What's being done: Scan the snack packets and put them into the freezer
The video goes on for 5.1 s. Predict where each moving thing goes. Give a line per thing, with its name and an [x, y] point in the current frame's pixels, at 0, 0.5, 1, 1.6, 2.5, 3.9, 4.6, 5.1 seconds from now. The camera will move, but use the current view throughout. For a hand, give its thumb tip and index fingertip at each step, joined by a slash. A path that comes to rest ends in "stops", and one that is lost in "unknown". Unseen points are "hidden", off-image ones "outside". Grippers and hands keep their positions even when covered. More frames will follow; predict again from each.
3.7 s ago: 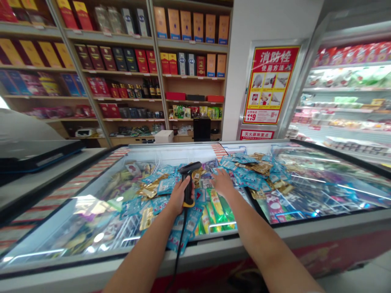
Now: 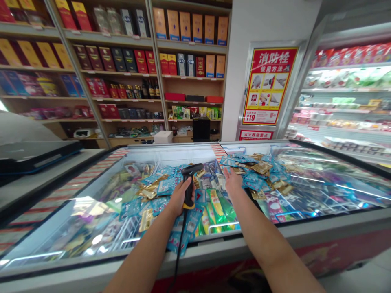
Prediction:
gold snack packet: [200, 173] [200, 173] [205, 174] [210, 171] [212, 171] [218, 171] [217, 169] [214, 169]
right hand: [230, 168]/[232, 167] [205, 178]/[203, 172] [209, 178]/[211, 178] [213, 179]/[213, 170] [216, 173]/[220, 169] [219, 171]/[216, 172] [211, 179]/[212, 179] [215, 179]/[214, 176]

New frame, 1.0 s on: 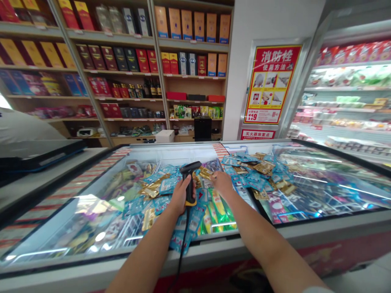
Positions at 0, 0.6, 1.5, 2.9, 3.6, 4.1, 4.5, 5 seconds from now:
gold snack packet: [206, 173] [212, 170] [214, 170] [220, 170] [218, 168] [216, 168] [217, 170] [227, 164]
right hand: [211, 177]/[213, 177] [214, 178]/[215, 170] [218, 172]/[221, 168] [221, 171]/[218, 171] [213, 178]/[214, 178] [217, 178]/[215, 175] [216, 179]/[218, 177] [230, 170]/[223, 164]

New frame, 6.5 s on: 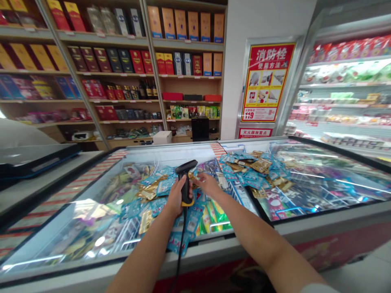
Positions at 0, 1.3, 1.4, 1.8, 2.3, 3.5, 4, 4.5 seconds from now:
black and yellow barcode scanner: [185, 177] [190, 181] [190, 181] [190, 181] [189, 181] [133, 182] [165, 182] [141, 195]
gold snack packet: [195, 178] [208, 173] [209, 172] [210, 168] [238, 167] hidden hidden hidden
pile of blue and gold snack packets: [164, 202] [164, 202] [164, 202] [164, 202] [164, 202] [167, 203] [183, 203] [180, 203]
left hand: [188, 175]/[191, 184] [194, 178]/[195, 189] [194, 178]/[195, 190] [194, 178]/[195, 189] [194, 178]/[195, 188] [136, 181]/[144, 180] [167, 179]/[174, 181] [142, 191]/[150, 192]
right hand: [193, 181]/[195, 181] [209, 172]/[211, 172] [209, 172]/[210, 171] [213, 171]/[213, 169] [238, 163]/[241, 165] [176, 250]/[161, 218] [208, 210]/[190, 197] [200, 201]/[199, 192]

